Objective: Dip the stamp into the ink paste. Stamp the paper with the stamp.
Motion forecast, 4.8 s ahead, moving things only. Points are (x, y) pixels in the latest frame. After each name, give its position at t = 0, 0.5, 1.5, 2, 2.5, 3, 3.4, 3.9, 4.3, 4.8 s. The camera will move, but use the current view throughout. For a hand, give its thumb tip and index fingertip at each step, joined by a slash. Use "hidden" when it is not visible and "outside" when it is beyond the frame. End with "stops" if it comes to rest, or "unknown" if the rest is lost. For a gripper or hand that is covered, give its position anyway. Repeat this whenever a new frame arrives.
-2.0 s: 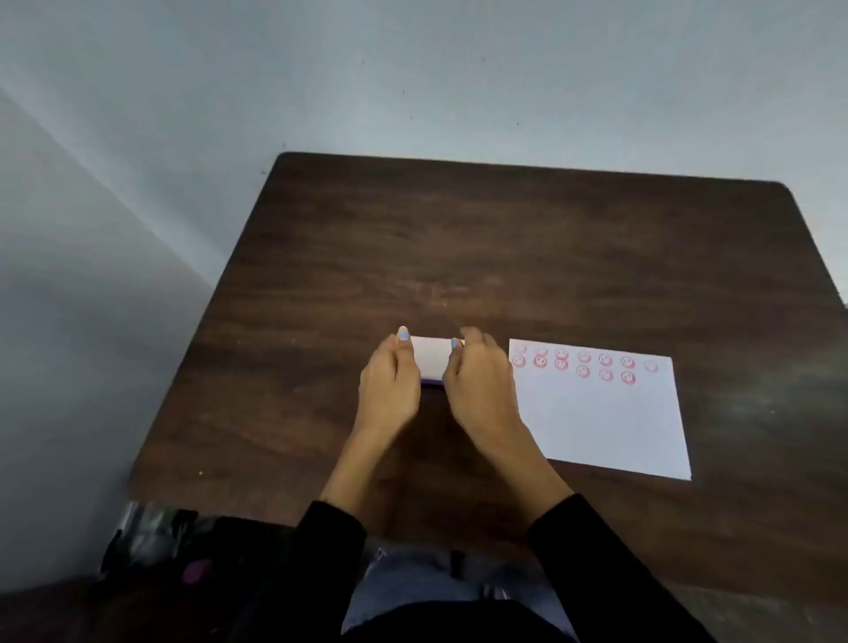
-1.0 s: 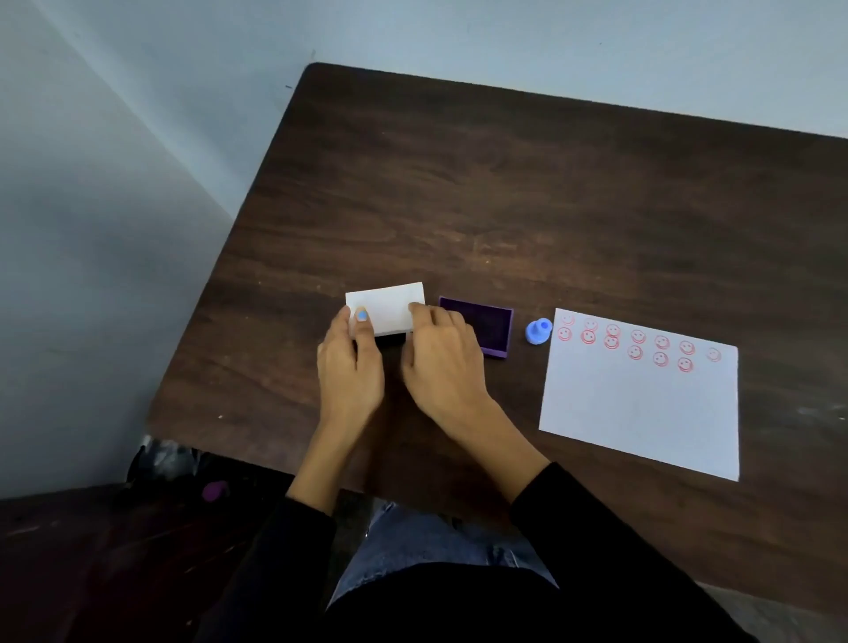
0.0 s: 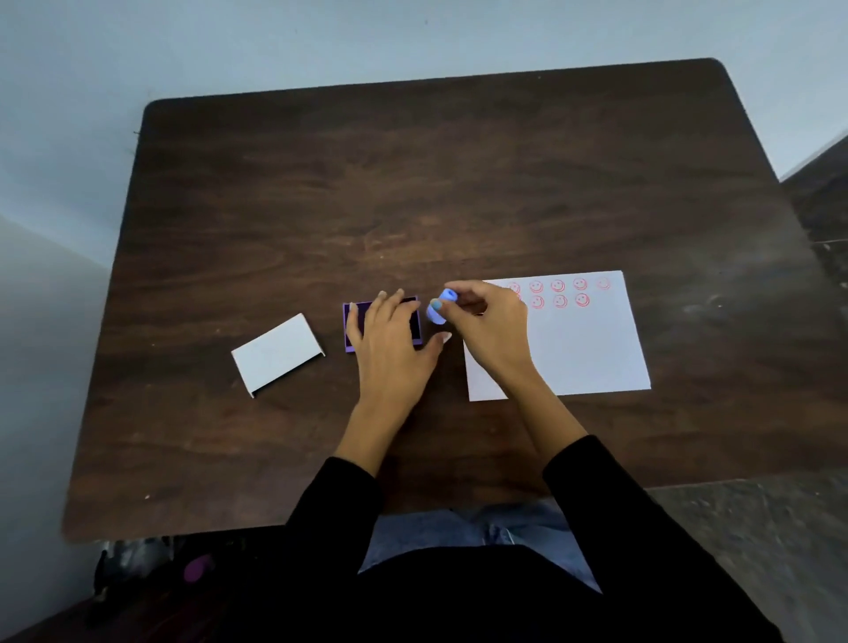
small blue stamp: (445, 301) (441, 309) (422, 272) (359, 325) (359, 325) (361, 325) (359, 326) (360, 324) (360, 320) (612, 282)
round blue stamp cap: (436, 314) (432, 322) (448, 359) stops
left hand: (440, 328)/(414, 296) (440, 324)/(426, 308) (388, 353)/(339, 275) (376, 348)/(354, 289) (377, 349)/(357, 296) (376, 348)/(358, 296) (375, 347)/(358, 298) (375, 345)/(359, 298) (382, 350)/(350, 284) (457, 348)/(454, 330)
right hand: (439, 300)/(445, 286) (438, 308)/(439, 294) (433, 269)/(422, 267) (361, 327)/(356, 304) (361, 330)/(362, 312) (362, 330)/(360, 315) (365, 329)/(358, 313) (363, 325)/(363, 315) (361, 324)/(361, 309) (615, 278)/(614, 276)

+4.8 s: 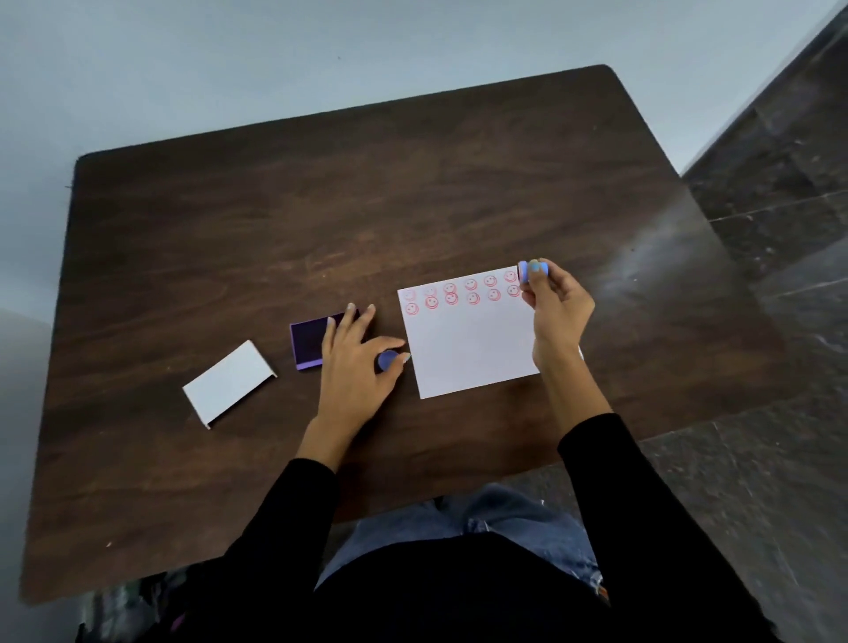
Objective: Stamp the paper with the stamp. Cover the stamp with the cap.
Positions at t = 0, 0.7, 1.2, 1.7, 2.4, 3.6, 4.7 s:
small blue stamp: (530, 270) (555, 277) (544, 280) (539, 283) (538, 286) (663, 266) (368, 296)
round blue stamp cap: (387, 359) (387, 359) (387, 359) (387, 359) (387, 359) (387, 359) (366, 316)
left hand: (402, 351)/(399, 335) (435, 351)/(399, 284) (433, 352)/(399, 287) (434, 353)/(400, 288) (433, 355)/(399, 290) (403, 384)/(379, 347) (378, 313)/(364, 298)
right hand: (534, 267)/(535, 266) (567, 268)/(561, 269) (536, 279)/(552, 270) (529, 281)/(543, 274) (525, 282)/(541, 277) (670, 258)/(661, 267) (368, 285)/(368, 281)

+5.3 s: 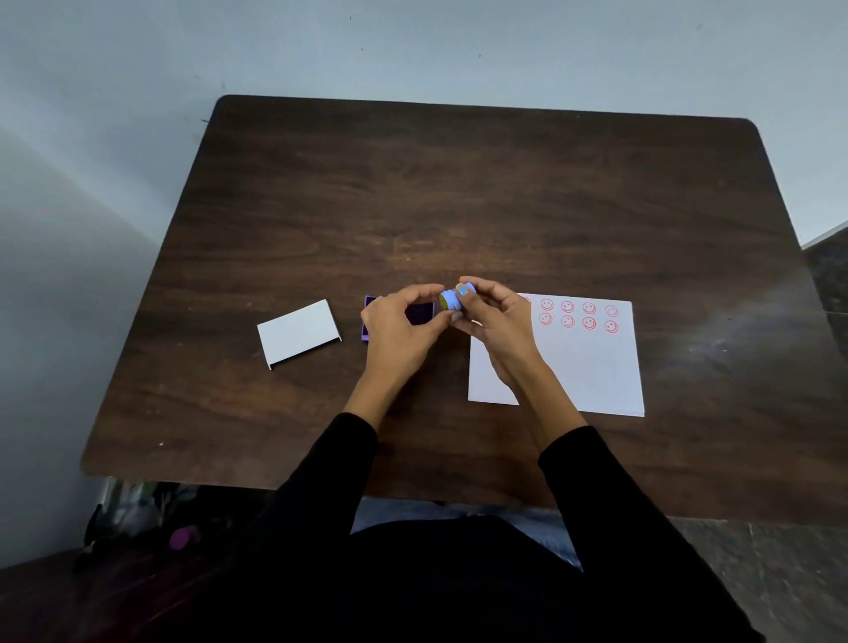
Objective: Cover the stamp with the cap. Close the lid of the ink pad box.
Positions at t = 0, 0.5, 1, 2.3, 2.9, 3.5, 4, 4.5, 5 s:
white ink pad lid: (298, 333) (298, 333) (298, 333) (298, 333) (298, 333) (299, 331) (384, 304) (397, 314) (398, 315)
small blue stamp: (457, 296) (459, 298) (462, 297) (456, 324) stops
round blue stamp cap: (447, 301) (448, 302) (449, 301) (455, 332) stops
left hand: (458, 309)/(445, 284) (457, 315)/(443, 286) (456, 315)/(442, 286) (407, 301)/(401, 273) (323, 271)/(295, 267) (260, 312)/(237, 334) (358, 305)/(321, 294) (368, 327)/(339, 298) (369, 338)/(345, 301)
right hand: (460, 291)/(458, 281) (461, 294)/(461, 281) (464, 299)/(459, 286) (478, 362)/(501, 286) (433, 274)/(460, 228) (314, 354)/(320, 310) (390, 343)/(405, 302) (406, 348)/(428, 309) (401, 352)/(428, 314)

